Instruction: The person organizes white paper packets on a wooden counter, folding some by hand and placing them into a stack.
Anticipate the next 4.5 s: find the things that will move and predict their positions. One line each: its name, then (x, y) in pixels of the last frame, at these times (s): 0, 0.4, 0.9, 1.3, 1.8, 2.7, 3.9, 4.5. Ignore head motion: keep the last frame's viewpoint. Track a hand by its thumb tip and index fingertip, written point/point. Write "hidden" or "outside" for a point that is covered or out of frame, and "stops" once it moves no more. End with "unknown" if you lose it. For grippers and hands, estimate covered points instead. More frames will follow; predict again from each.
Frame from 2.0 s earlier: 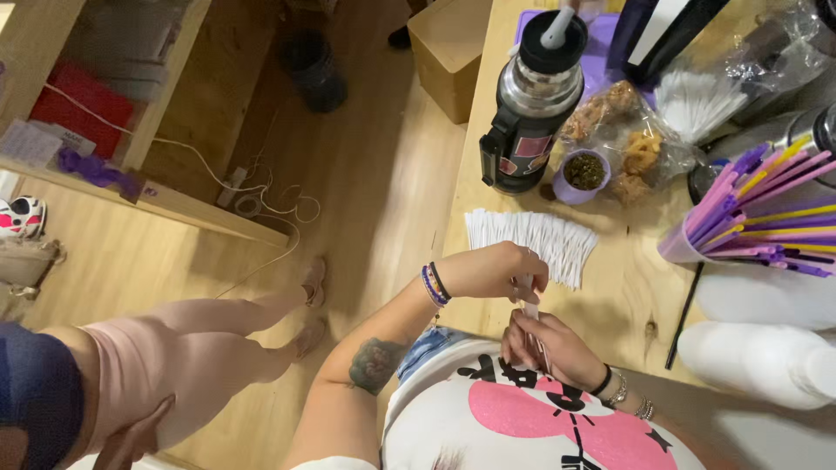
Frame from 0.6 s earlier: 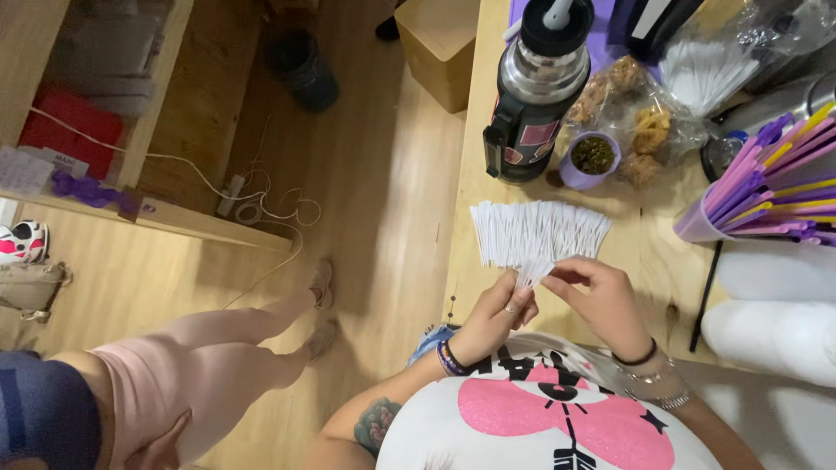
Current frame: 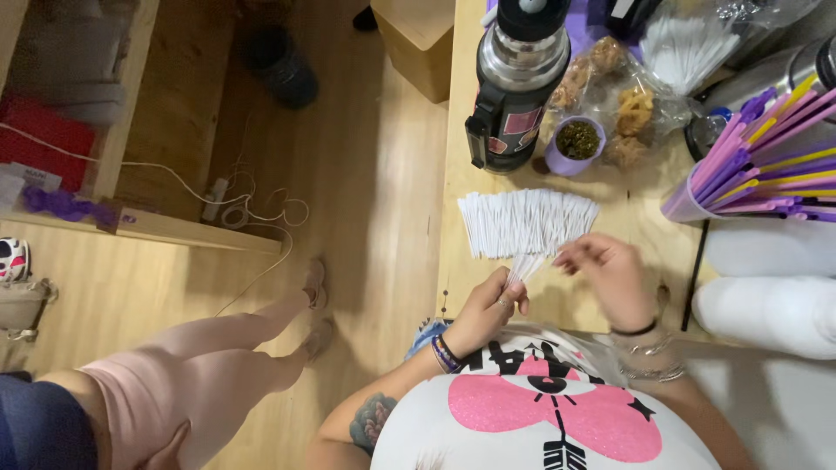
left hand: (518, 282)/(522, 296) (512, 282)/(518, 291) (517, 276)/(522, 287) (511, 274)/(520, 273) (519, 275)/(524, 282) (516, 276)/(526, 285) (519, 276)/(518, 272) (522, 281)/(513, 277)
right hand: (565, 243)/(560, 254) (586, 209)/(586, 215) (557, 241)/(554, 254) (548, 239)/(548, 242) (546, 244)/(546, 254) (548, 238)/(544, 242) (533, 248)/(529, 246) (575, 220)/(576, 228)

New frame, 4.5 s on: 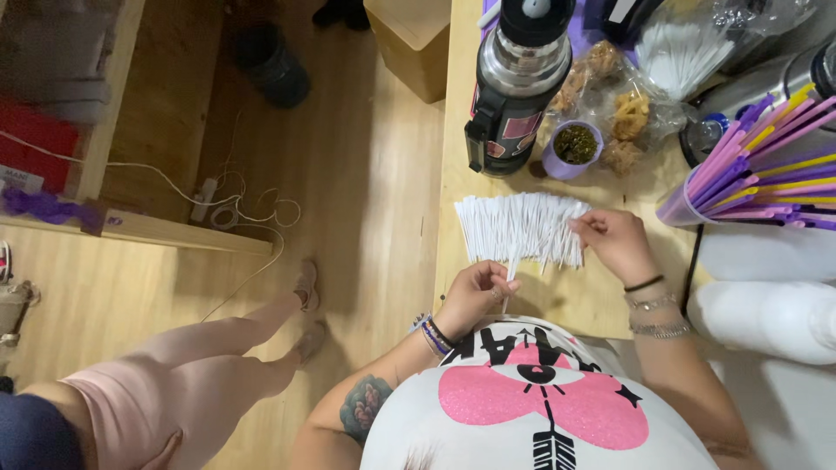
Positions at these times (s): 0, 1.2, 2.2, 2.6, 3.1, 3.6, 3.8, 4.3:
left hand: (520, 284)/(511, 280) (524, 286)/(512, 280) (518, 280)/(505, 276) (511, 235)/(492, 223) (523, 205)/(537, 192) (550, 237)/(550, 194) (546, 238)/(550, 193) (694, 132)/(719, 100)
right hand: (573, 223)/(574, 231) (515, 266)/(518, 270) (515, 240)/(513, 248) (554, 261)/(560, 260) (547, 283)/(570, 288) (544, 279)/(569, 287) (545, 271)/(568, 280) (573, 310)/(579, 308)

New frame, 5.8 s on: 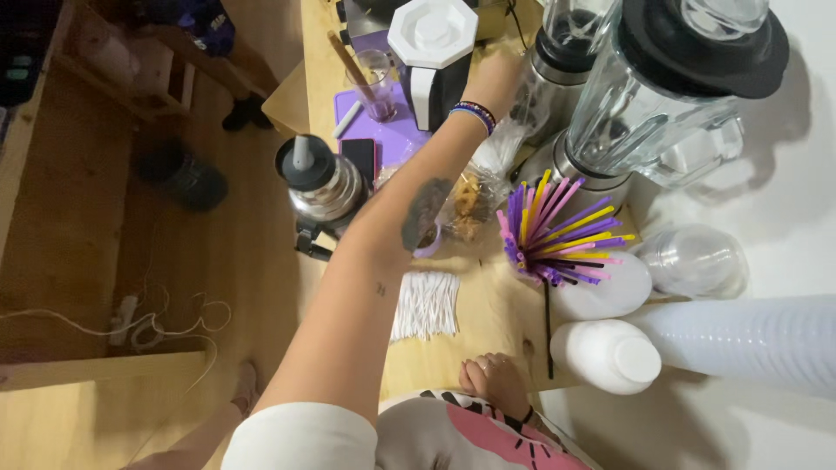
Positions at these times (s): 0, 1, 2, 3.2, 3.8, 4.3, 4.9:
bunch of thin white packets: hidden (387, 366) (380, 387) (410, 344) (434, 340) (436, 340) (432, 330)
left hand: (498, 76)/(507, 67) (395, 368)/(386, 319) (389, 418)/(389, 404) (417, 350)/(416, 344) (445, 352)/(441, 348) (444, 353)/(438, 348) (441, 346)/(433, 342)
right hand: (466, 362)/(478, 380) (384, 384)/(386, 411) (391, 392)/(392, 385) (475, 308)/(476, 306) (439, 337)/(439, 336) (472, 307)/(475, 307) (459, 312)/(457, 308)

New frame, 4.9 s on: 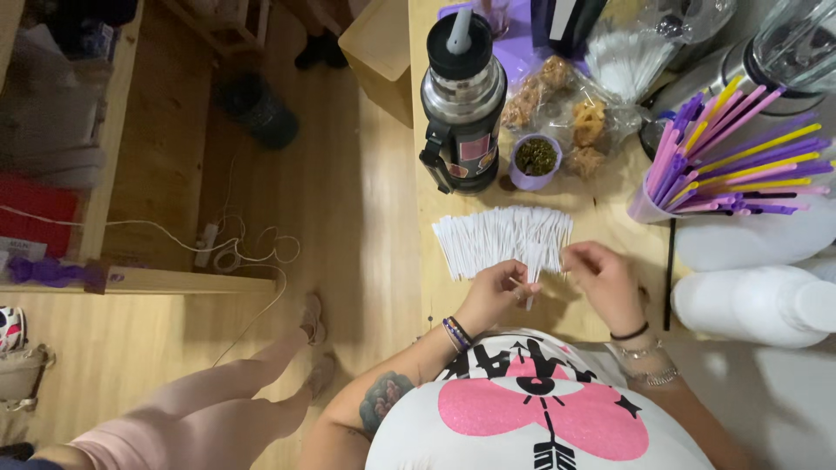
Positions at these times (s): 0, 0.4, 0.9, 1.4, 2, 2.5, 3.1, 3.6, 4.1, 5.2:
bunch of thin white packets: (533, 272) (532, 273) (535, 283) (528, 280) (533, 283) (533, 284) (540, 289) (564, 254) hidden hidden
left hand: (542, 289)/(532, 284) (540, 291)/(530, 286) (545, 296)/(536, 292) (540, 289)/(528, 290) (543, 295)/(536, 290) (544, 292)/(535, 287) (546, 297)/(540, 289) (564, 271)/(553, 253) (601, 151)/(611, 124) (637, 26)/(638, 29)
right hand: (568, 255)/(565, 252) (570, 257)/(569, 261) (542, 277)/(541, 279) (573, 244)/(576, 258) (535, 278)/(536, 279) (571, 249)/(582, 248) (541, 276)/(543, 282) (583, 243)/(587, 245) (594, 243)/(600, 231) (572, 254)/(572, 256)

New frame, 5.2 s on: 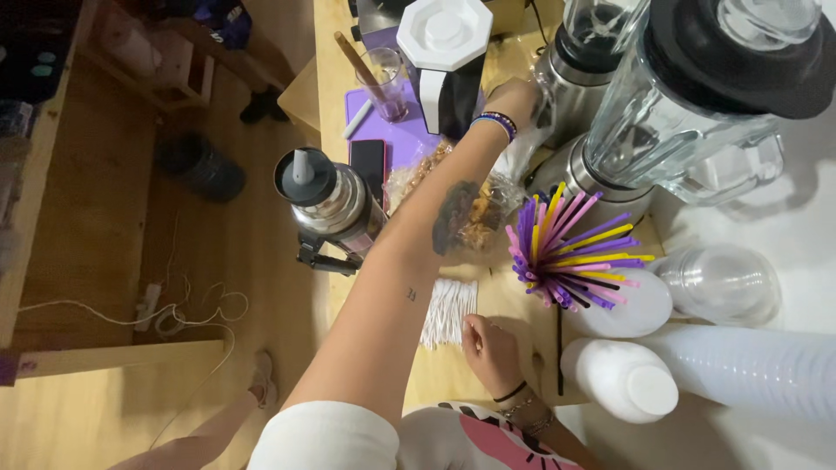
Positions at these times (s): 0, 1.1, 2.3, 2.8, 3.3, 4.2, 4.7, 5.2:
bunch of thin white packets: hidden (425, 385) (371, 401) (400, 410) (405, 386) (407, 373) (404, 365) (401, 365)
left hand: (518, 105)/(521, 106) (419, 351)/(426, 342) (372, 414)/(383, 435) (409, 423)/(420, 428) (415, 395)/(426, 401) (419, 385)/(425, 381) (416, 378)/(419, 378) (409, 373)/(415, 379)
right hand: (466, 327)/(466, 328) (475, 355)/(414, 361) (369, 434)/(378, 435) (409, 418)/(413, 411) (430, 381)/(432, 384) (407, 385)/(407, 383) (468, 300)/(474, 308) (409, 369)/(414, 372)

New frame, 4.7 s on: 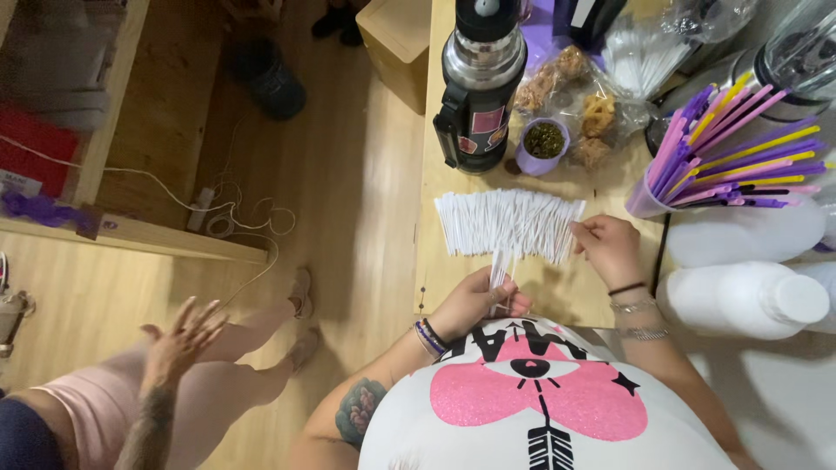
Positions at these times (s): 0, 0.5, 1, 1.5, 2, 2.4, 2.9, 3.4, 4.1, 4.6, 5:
bunch of thin white packets: (500, 270) (505, 266) (494, 274) (515, 269) (497, 261) (502, 257) (522, 261) (515, 261) stops
left hand: (512, 283)/(513, 286) (513, 273)/(516, 281) (499, 285)/(511, 294) (529, 282)/(541, 291) (507, 272)/(521, 282) (510, 267)/(521, 280) (522, 271)/(530, 286) (516, 273)/(528, 281) (518, 280)/(530, 284) (515, 291)/(529, 290) (515, 283)/(526, 283)
right hand: (573, 222)/(575, 233) (514, 269)/(516, 275) (562, 223)/(571, 231) (531, 268)/(532, 273) (578, 218)/(579, 233) (575, 244)/(574, 240) (523, 266)/(526, 272) (561, 239)/(556, 255) (520, 266)/(524, 267) (573, 220)/(575, 232) (519, 269)/(521, 269)

